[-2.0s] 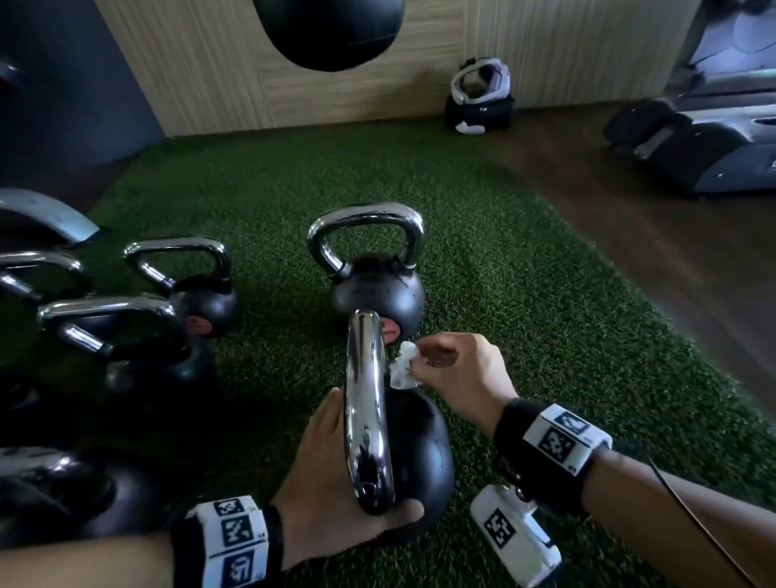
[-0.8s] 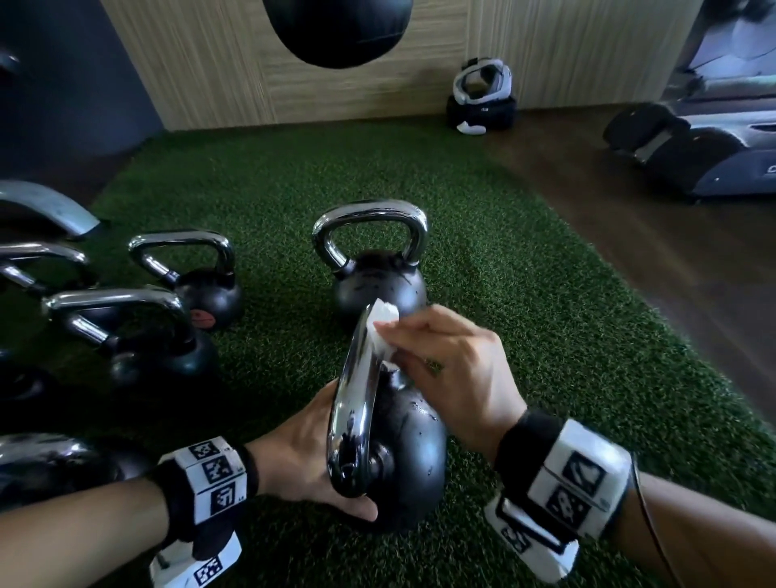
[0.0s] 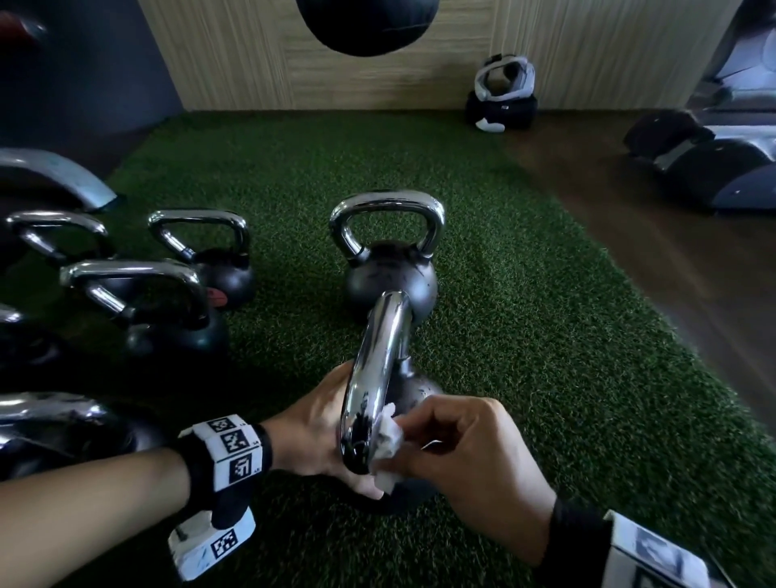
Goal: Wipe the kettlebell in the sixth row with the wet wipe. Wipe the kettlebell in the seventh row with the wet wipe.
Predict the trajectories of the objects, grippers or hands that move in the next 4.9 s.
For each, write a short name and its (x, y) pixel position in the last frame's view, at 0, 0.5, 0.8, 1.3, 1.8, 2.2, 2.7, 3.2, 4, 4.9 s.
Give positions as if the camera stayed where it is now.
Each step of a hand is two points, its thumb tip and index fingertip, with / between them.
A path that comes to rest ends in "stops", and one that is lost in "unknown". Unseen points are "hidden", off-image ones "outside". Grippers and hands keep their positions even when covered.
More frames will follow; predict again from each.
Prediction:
white wet wipe: (387, 443) (395, 449) (393, 445) (390, 435) (398, 351) (409, 318) (407, 329) (420, 348) (435, 305) (500, 344)
black kettlebell with chrome handle: (388, 406) (388, 407) (387, 407) (388, 408) (390, 412) (391, 413) (391, 415) (392, 414) (394, 414) (396, 426)
left hand: (373, 490)/(381, 438) (383, 501)/(383, 418) (384, 498)/(390, 418) (387, 495)/(403, 412) (381, 496)/(397, 378) unknown
right hand: (375, 460)/(388, 440) (392, 450)/(389, 436) (392, 434)/(370, 423) (383, 424)/(366, 416) (385, 376)/(385, 354) (396, 344)/(412, 330) (393, 333)/(408, 338) (419, 345)/(427, 332) (412, 335)/(400, 301) (475, 386)/(454, 333)

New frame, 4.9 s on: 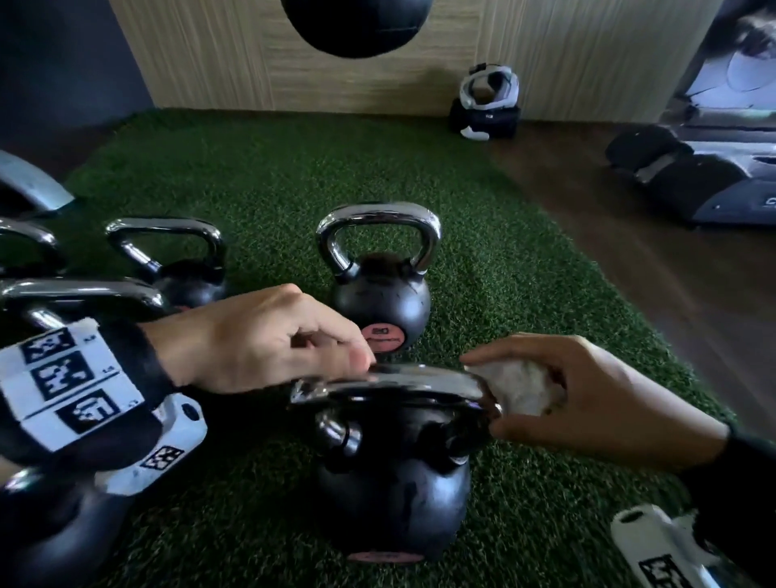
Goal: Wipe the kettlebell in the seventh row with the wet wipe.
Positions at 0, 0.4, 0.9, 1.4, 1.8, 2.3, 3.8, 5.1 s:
white wet wipe: (519, 386) (449, 273) (439, 191) (401, 194) (417, 212) (446, 248) (380, 190) (325, 270)
black kettlebell with chrome handle: (393, 467) (393, 422) stops
left hand: (370, 359)/(379, 365) (398, 321)/(401, 246) (398, 354)/(388, 267) (395, 349)/(395, 271) (398, 349)/(396, 272) (400, 351)/(396, 272) (376, 185)/(389, 182) (327, 270)/(328, 281)
right hand: (491, 434)/(466, 371) (439, 302)/(422, 249) (427, 215)/(421, 180) (397, 205)/(398, 181) (423, 214)/(409, 199) (446, 242)/(441, 236) (401, 274)/(411, 254) (395, 270)/(414, 263)

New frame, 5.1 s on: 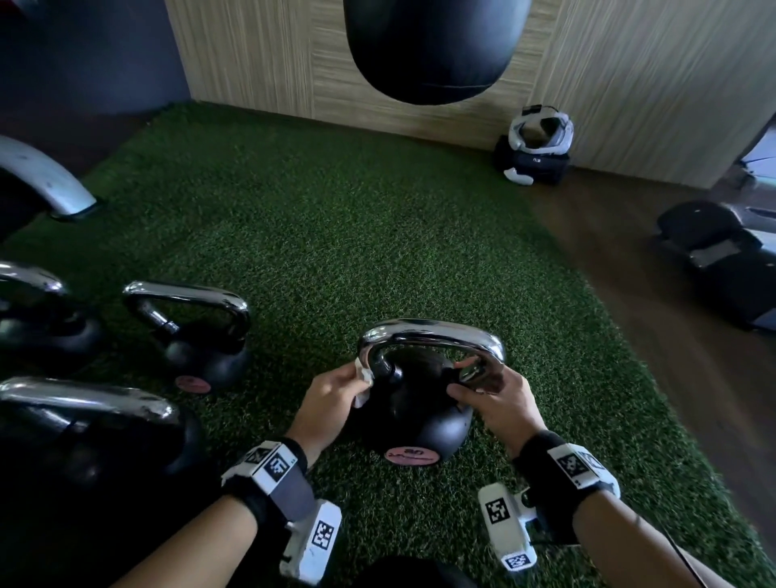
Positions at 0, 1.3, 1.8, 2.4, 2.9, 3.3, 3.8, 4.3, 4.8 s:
white wet wipe: (363, 378) (416, 331) (429, 333) (430, 416) (429, 422) (411, 351) (460, 343) (492, 368) (479, 387)
black kettlebell with chrome handle: (420, 395) (428, 402) (427, 404) (431, 400) (428, 399) (437, 404) stops
left hand: (364, 376)/(366, 397) (418, 329)/(420, 323) (429, 330)/(428, 316) (437, 412)/(434, 397) (436, 438)/(436, 423) (408, 344)/(408, 331) (414, 321)/(438, 344) (472, 436)/(407, 360) (457, 441)/(418, 359)
right hand: (442, 390)/(461, 372) (429, 398)/(438, 363) (425, 399)/(439, 359) (427, 406)/(436, 364) (430, 401)/(436, 370) (471, 338)/(470, 318) (466, 353)/(466, 330) (498, 375)/(497, 356) (492, 386)/(481, 377)

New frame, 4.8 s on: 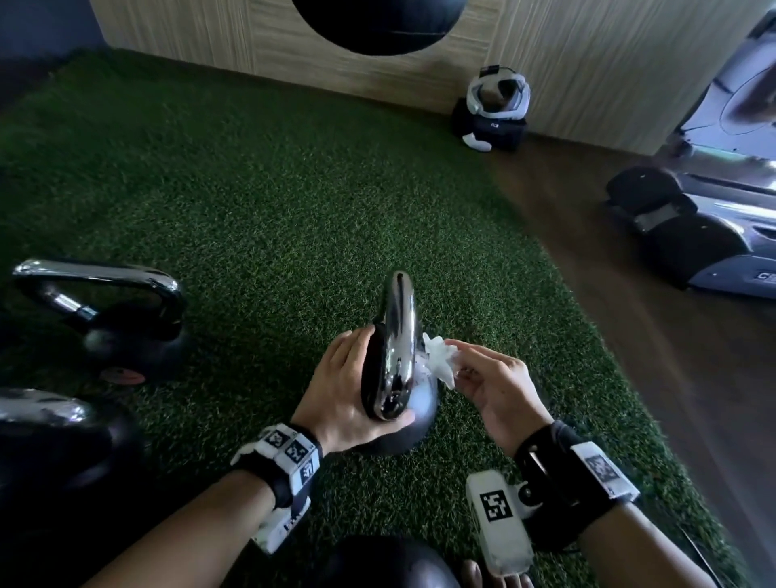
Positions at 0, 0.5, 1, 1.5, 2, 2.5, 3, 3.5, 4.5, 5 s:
white wet wipe: (438, 359) (415, 326) (415, 319) (419, 288) (410, 328) (386, 410) (390, 406) (386, 396) (408, 332) (416, 310)
left hand: (416, 415)/(375, 333) (389, 429)/(394, 334) (392, 425)/(390, 327) (394, 426)/(385, 327) (395, 427)/(386, 327) (396, 415)/(391, 331) (397, 431)/(387, 332) (395, 429)/(382, 328) (394, 429)/(379, 331) (391, 428)/(372, 330)
right hand: (451, 357)/(440, 348) (403, 326)/(411, 310) (412, 320)/(422, 307) (421, 298)/(422, 275) (410, 344)/(414, 324) (378, 417)/(396, 389) (381, 401)/(385, 387) (378, 390)/(362, 379) (403, 340)/(400, 325) (402, 318)/(420, 317)

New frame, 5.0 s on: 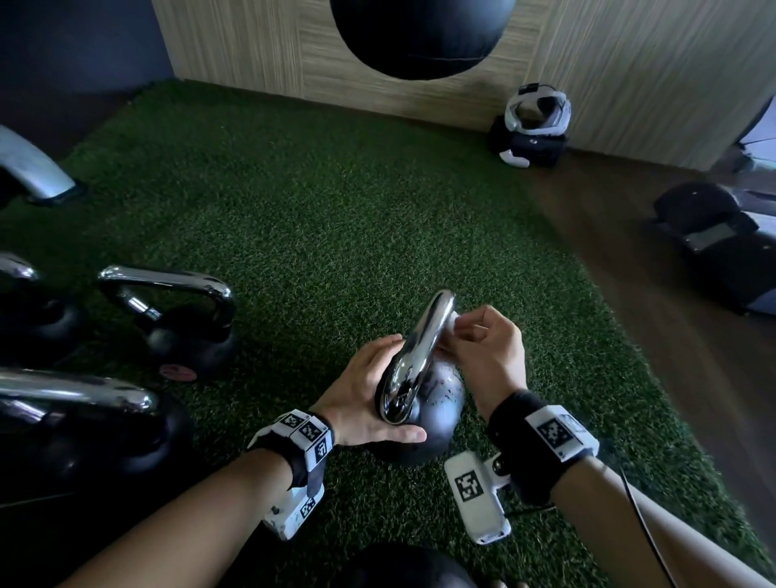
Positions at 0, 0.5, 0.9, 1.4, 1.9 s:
white wet wipe: (450, 324) (413, 316) (449, 335) (459, 298) (480, 318)
left hand: (422, 438)/(406, 341) (421, 435)/(403, 340) (406, 435)/(411, 348) (425, 389)/(435, 338) (387, 375)/(415, 306)
right hand: (436, 331)/(453, 330) (455, 316)/(451, 310) (437, 337)/(453, 325) (453, 307)/(433, 283) (463, 325)/(458, 298)

